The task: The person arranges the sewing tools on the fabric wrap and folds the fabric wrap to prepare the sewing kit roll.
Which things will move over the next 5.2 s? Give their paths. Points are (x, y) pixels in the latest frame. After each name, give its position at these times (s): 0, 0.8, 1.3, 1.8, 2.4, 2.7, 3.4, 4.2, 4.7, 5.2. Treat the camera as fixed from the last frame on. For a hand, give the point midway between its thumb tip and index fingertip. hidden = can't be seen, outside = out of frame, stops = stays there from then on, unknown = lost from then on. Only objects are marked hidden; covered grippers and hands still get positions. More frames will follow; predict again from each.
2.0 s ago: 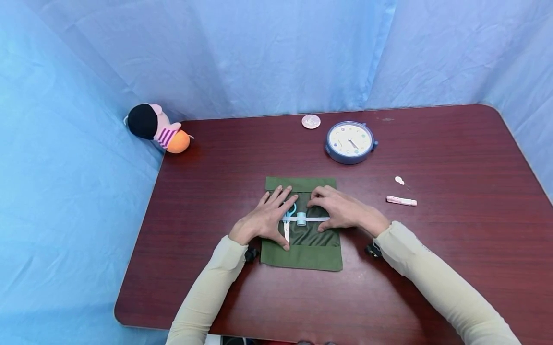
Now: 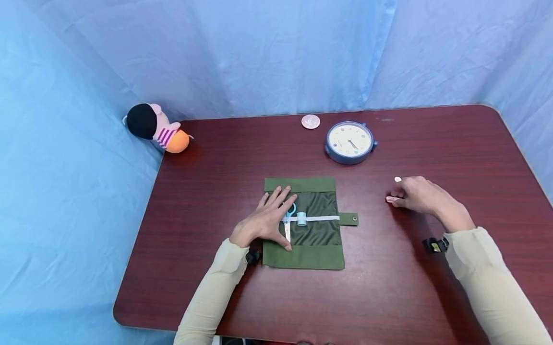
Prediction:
folded pink measuring tape: (398, 200) (398, 198) (395, 191) (383, 184) (346, 185) (330, 192) (315, 203) (316, 207) stops
right hand: (395, 201) (395, 196) (394, 185) (384, 177) (348, 179) (333, 185) (319, 198) (319, 200) stops

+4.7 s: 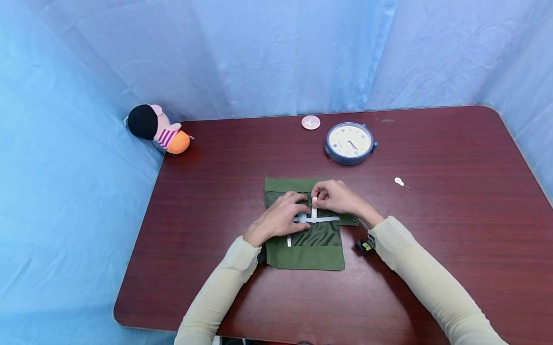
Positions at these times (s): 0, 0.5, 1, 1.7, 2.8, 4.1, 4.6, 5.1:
left hand: (314, 219) (315, 221) (314, 220) (315, 221) (303, 216) (286, 222) unknown
right hand: (316, 202) (317, 205) (316, 206) (316, 208) (370, 171) (402, 181) stops

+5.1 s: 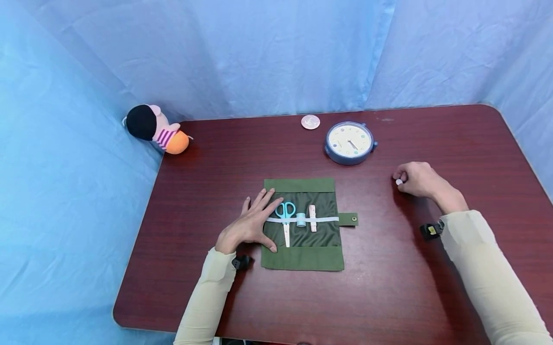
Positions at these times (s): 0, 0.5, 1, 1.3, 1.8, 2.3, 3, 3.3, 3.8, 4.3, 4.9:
small white needle threader: (399, 182) (401, 184) (393, 183) (374, 180) (335, 191) (325, 202) (322, 211) stops
right hand: (401, 182) (401, 182) (395, 177) (377, 176) (339, 186) (328, 198) (324, 206) stops

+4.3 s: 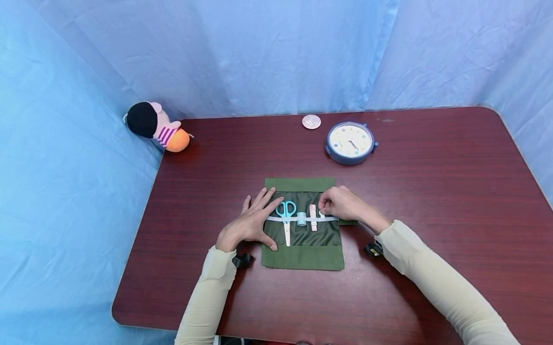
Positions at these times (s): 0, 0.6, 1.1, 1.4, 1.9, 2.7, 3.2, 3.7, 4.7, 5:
green fabric wrap: (302, 223) (302, 223) (302, 223) (302, 223) (302, 223) (319, 215) (326, 213) (325, 221) (324, 223) (324, 218)
folded pink measuring tape: (313, 218) (313, 218) (313, 218) (313, 218) (313, 218) (323, 204) (325, 199) (320, 207) stops
small white needle threader: (321, 214) (322, 213) (323, 213) (323, 213) (323, 213) (327, 196) (324, 191) (315, 199) stops
blue-handled scissors: (286, 219) (286, 219) (286, 219) (286, 219) (286, 219) (302, 220) (316, 223) (323, 234) stops
light blue thread spool: (302, 218) (302, 218) (302, 218) (302, 218) (302, 218) (315, 211) (322, 209) (323, 217) stops
right hand: (326, 211) (326, 209) (324, 255) (321, 278) (323, 267) (353, 250) (364, 226) (363, 218) (364, 254) (367, 248)

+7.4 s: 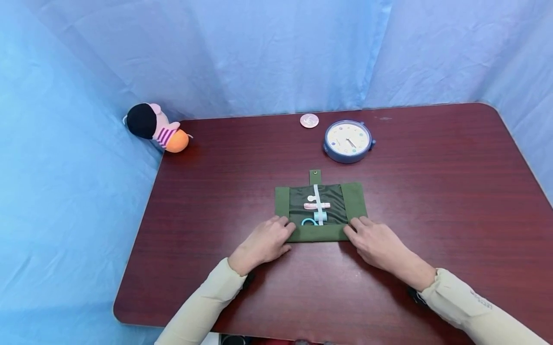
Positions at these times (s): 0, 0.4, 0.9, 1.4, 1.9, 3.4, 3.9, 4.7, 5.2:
left hand: (294, 237) (292, 236) (291, 232) (291, 223) (291, 210) (296, 202) (306, 221) (311, 224) (313, 223)
right hand: (356, 233) (354, 232) (354, 229) (350, 214) (347, 203) (345, 192) (340, 197) (337, 210) (324, 188)

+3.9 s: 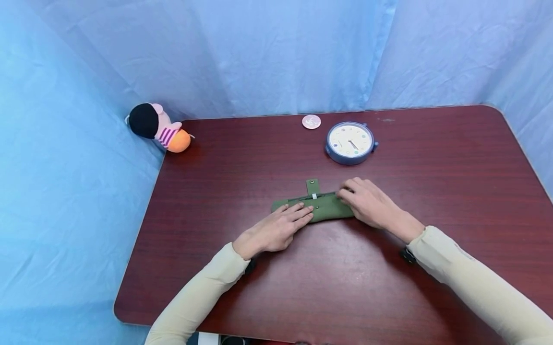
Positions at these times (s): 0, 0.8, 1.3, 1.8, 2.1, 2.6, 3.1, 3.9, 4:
right hand: (342, 199) (338, 212) (326, 189) (317, 184) (318, 183) (320, 192) (321, 201) (323, 207) (324, 208)

